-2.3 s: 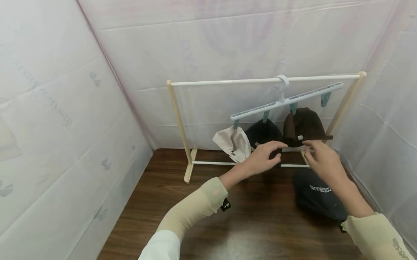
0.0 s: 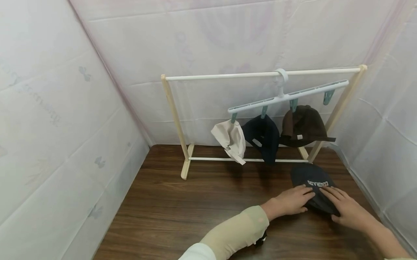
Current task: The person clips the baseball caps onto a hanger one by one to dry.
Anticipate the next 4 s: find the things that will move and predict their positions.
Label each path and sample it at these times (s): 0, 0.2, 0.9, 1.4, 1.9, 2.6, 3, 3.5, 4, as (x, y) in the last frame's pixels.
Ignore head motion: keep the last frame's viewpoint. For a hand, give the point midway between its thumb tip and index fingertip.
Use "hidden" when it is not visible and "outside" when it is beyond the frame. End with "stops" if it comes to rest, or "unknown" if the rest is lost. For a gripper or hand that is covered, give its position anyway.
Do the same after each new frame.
dark gray baseball cap with white lettering: (315, 187) (315, 187) (313, 193) (315, 192) (312, 191) (318, 187) (320, 190) (330, 181) (331, 178)
left hand: (308, 204) (307, 203) (301, 206) (301, 208) (298, 202) (304, 189) (303, 180) (311, 172) (307, 162)
right hand: (320, 204) (322, 206) (317, 214) (318, 213) (320, 206) (328, 189) (328, 179) (335, 166) (334, 162)

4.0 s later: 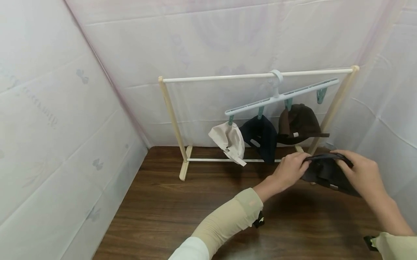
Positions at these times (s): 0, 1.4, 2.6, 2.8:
dark gray baseball cap with white lettering: (329, 173) (330, 159) (336, 148) (336, 148)
left hand: (306, 159) (308, 144) (316, 131) (314, 123)
right hand: (331, 157) (334, 143) (342, 128) (345, 127)

